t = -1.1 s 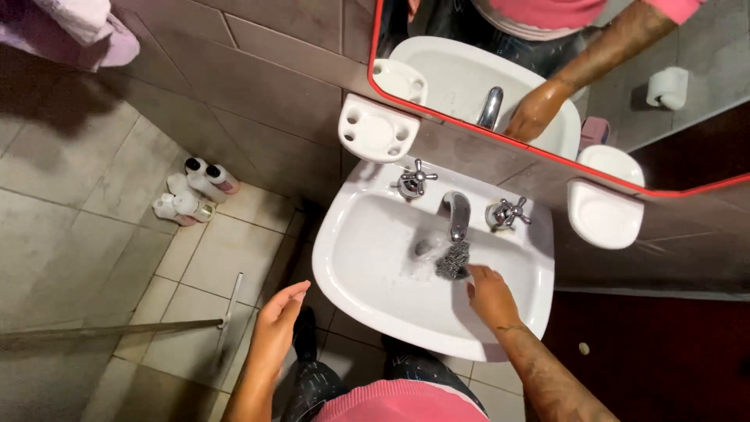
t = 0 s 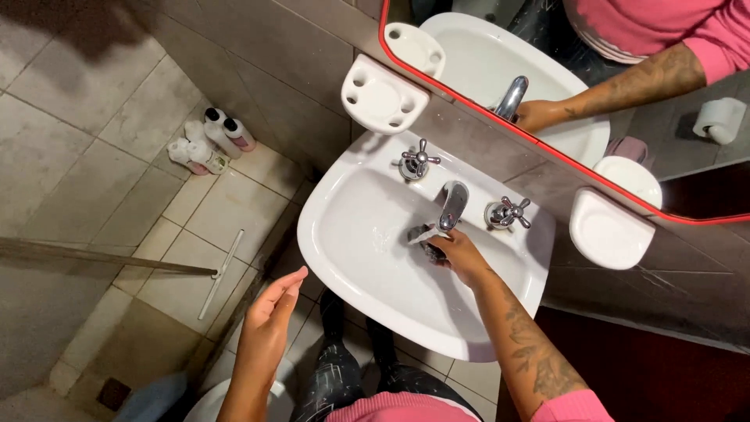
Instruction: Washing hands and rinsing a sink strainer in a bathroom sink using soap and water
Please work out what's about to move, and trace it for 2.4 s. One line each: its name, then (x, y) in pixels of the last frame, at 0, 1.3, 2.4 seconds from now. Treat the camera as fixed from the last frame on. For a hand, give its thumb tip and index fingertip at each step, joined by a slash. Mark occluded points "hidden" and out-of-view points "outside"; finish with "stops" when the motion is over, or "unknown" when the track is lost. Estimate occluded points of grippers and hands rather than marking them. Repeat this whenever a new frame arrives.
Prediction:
steel wool scrubber: (435, 250) (407, 269) (407, 269)
chrome cross tap handle: (417, 159) (417, 159) (384, 188)
left hand: (293, 286)/(305, 271) (349, 221)/(354, 209) (367, 183)/(384, 183)
right hand: (429, 237)/(426, 233) (458, 302)/(463, 307) (630, 400)/(659, 416)

